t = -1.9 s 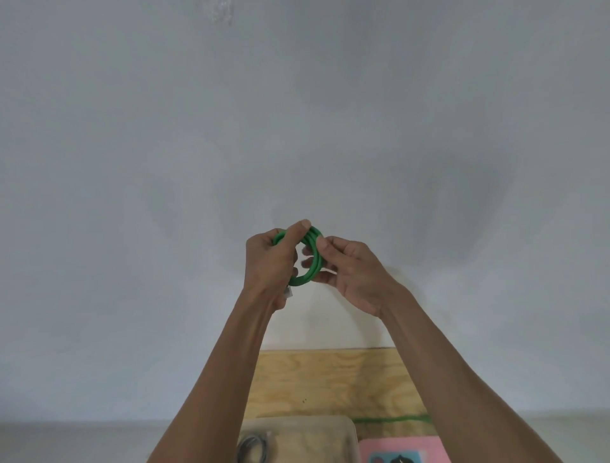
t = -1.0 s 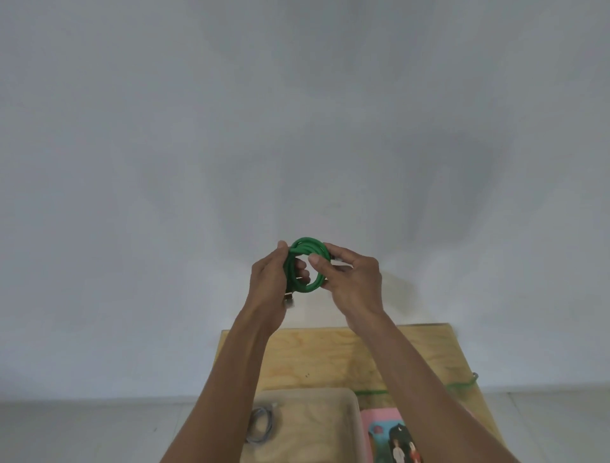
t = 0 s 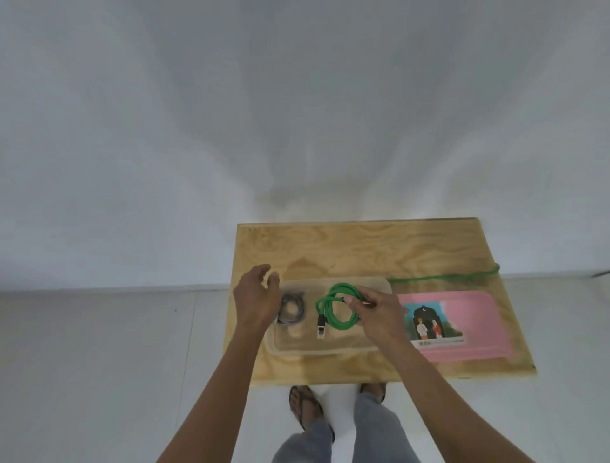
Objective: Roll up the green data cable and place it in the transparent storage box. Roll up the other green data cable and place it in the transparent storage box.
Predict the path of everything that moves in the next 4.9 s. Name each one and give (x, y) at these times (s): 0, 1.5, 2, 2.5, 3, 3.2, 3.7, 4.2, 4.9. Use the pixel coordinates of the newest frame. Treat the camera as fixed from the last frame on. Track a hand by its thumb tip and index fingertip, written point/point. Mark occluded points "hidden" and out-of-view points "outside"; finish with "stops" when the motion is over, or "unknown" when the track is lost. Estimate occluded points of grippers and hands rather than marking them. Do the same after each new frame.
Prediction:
green data cable: (341, 306) (327, 304) (327, 304) (327, 304) (327, 304) (327, 304) (327, 304) (327, 304) hidden
green data cable: (400, 281) (400, 281) (400, 281) (421, 275) (407, 167) (400, 112) (392, 17) (387, 25) (356, 85)
left hand: (274, 271)/(270, 266) (305, 264)/(298, 248) (414, 258)/(414, 251) (395, 272)/(402, 270) (361, 198)/(362, 206) (355, 148)/(355, 159) (352, 85)/(332, 73) (384, 112)/(393, 126) (438, 52)/(441, 105)
right hand: (344, 297)/(348, 290) (376, 268)/(375, 262) (459, 267)/(454, 262) (440, 270)/(431, 276) (446, 173)/(444, 170) (439, 138)/(443, 132) (430, 64)/(432, 61) (435, 10)/(427, 11) (444, 74)/(441, 85)

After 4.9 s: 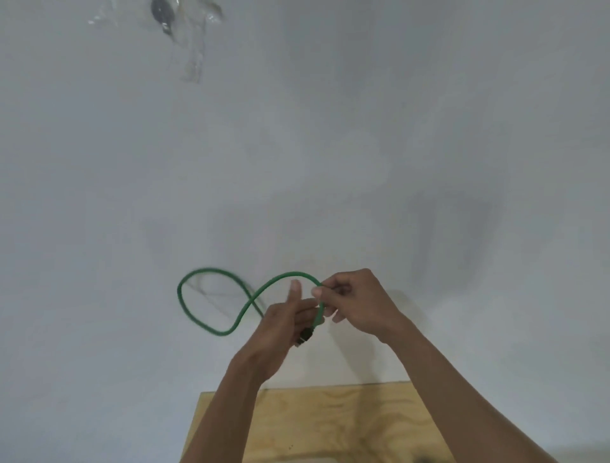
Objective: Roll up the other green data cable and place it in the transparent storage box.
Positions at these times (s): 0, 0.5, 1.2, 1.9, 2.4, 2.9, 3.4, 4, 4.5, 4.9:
green data cable: (248, 304) (242, 285) (266, 310) (289, 260) (309, 225) (343, 235) (321, 234) (339, 250) (358, 239) (320, 221)
left hand: (301, 281)/(326, 305) (302, 279)/(312, 283) (313, 207)/(333, 198) (275, 200)/(286, 198) (292, 205)/(324, 240) (339, 203)/(369, 220) (312, 191)/(338, 199) (330, 200)/(365, 251) (360, 201)/(392, 221) (329, 191)/(343, 201)
right hand: (313, 290)/(315, 296) (305, 264)/(286, 249) (320, 248)/(280, 245) (284, 262)/(275, 249) (307, 212)/(306, 205) (338, 215)/(323, 220) (322, 279)/(309, 264) (338, 221)/(352, 209) (353, 236)/(342, 237) (326, 265)/(316, 256)

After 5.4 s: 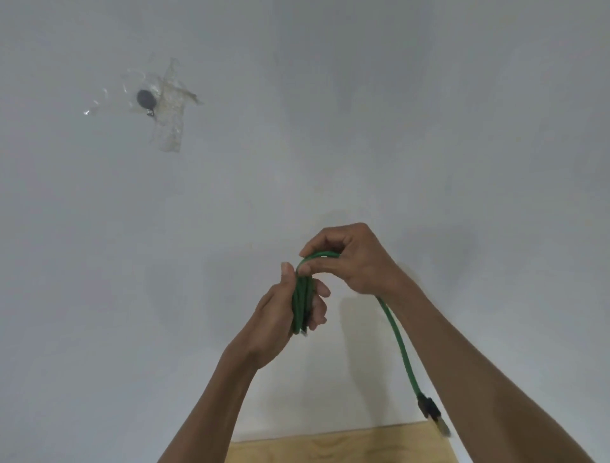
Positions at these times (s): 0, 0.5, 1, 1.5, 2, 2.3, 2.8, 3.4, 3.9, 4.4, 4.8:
green data cable: (303, 300) (296, 273) (284, 292) (296, 318) (290, 309) (280, 310) (283, 301) (285, 300) (268, 296) stops
left hand: (289, 262)/(329, 298) (277, 233)/(326, 261) (273, 249)/(307, 285) (279, 258)/(324, 318) (284, 251)/(311, 310) (292, 250)/(310, 306) (290, 245)/(301, 304) (279, 252)/(283, 298) (238, 255)/(252, 294) (233, 259)/(254, 294) (236, 261)/(257, 295)
right hand: (300, 265)/(302, 255) (310, 293)/(302, 313) (288, 310)/(286, 298) (296, 305)/(311, 290) (280, 286)/(305, 278) (275, 282)/(303, 278) (270, 278)/(298, 274) (267, 280)/(292, 279) (289, 285)/(283, 278) (259, 289)/(274, 271) (252, 293)/(273, 266)

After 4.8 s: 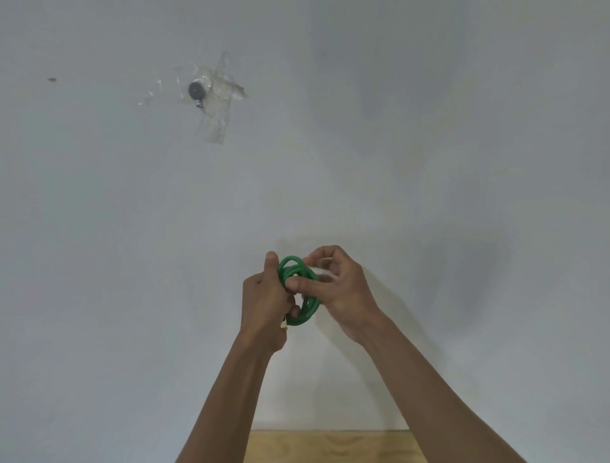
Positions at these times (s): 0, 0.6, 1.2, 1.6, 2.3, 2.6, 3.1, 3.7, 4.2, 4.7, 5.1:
green data cable: (299, 291) (302, 295) (306, 294) (309, 293) (292, 289) (295, 298) (275, 329) (286, 430) outside outside outside
left hand: (270, 252)/(290, 287) (308, 258)/(294, 286) (314, 261)/(301, 283) (329, 272)/(321, 280) (300, 257)/(292, 281) (293, 264)/(294, 293) (249, 300)/(271, 321) (262, 410)/(279, 420) outside outside outside
right hand: (287, 284)/(306, 260) (315, 269)/(297, 289) (314, 320)/(300, 295) (315, 309)/(309, 298) (335, 289)/(323, 299) (316, 292)/(315, 286) (289, 326)/(295, 313) (297, 427)/(295, 425) outside outside outside

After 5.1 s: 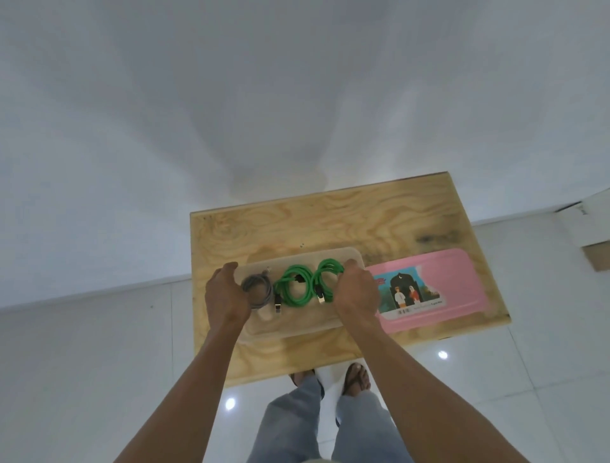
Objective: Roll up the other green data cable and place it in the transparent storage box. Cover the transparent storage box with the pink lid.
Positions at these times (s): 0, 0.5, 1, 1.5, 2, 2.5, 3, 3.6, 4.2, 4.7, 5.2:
pink lid with picture label: (424, 291) (424, 291) (424, 291) (424, 291) (427, 286) (433, 279) (432, 245) (296, 289) (299, 289) (299, 299) (299, 300)
left hand: (238, 296)/(232, 265) (233, 296)/(232, 263) (253, 273)/(244, 253) (382, 246)/(369, 228) (412, 290)/(384, 273) (424, 284)/(381, 271) (422, 252)/(373, 226) (278, 300)/(239, 277) (281, 308)/(244, 279) (279, 321)/(243, 292) (278, 322)/(240, 299)
right hand: (345, 276)/(347, 275) (333, 271)/(345, 265) (340, 257)/(347, 241) (443, 240)/(446, 227) (468, 279)/(474, 258) (470, 279)/(482, 260) (464, 238)/(487, 224) (336, 289)/(358, 263) (345, 289)/(363, 263) (347, 305)/(363, 278) (345, 303)/(361, 275)

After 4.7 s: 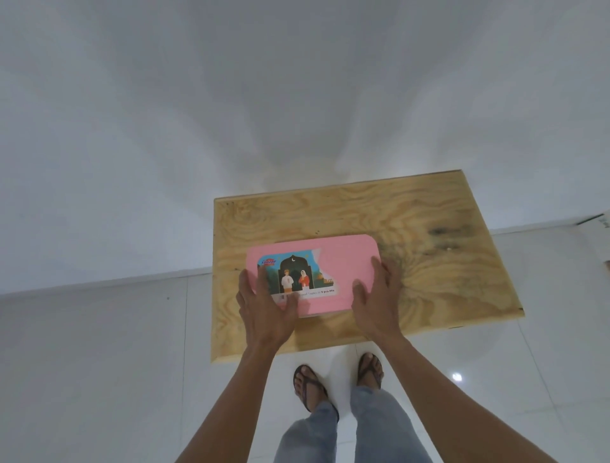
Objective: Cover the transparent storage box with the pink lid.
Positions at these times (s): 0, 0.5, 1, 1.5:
pink lid with picture label: (314, 276) (314, 277) (314, 261) (314, 201)
left hand: (294, 295)/(261, 267) (293, 296)/(258, 272) (300, 294)/(270, 266) (298, 227)/(275, 202)
right hand: (359, 285)/(375, 261) (357, 283)/(373, 259) (342, 285)/(359, 254) (337, 220)/(352, 198)

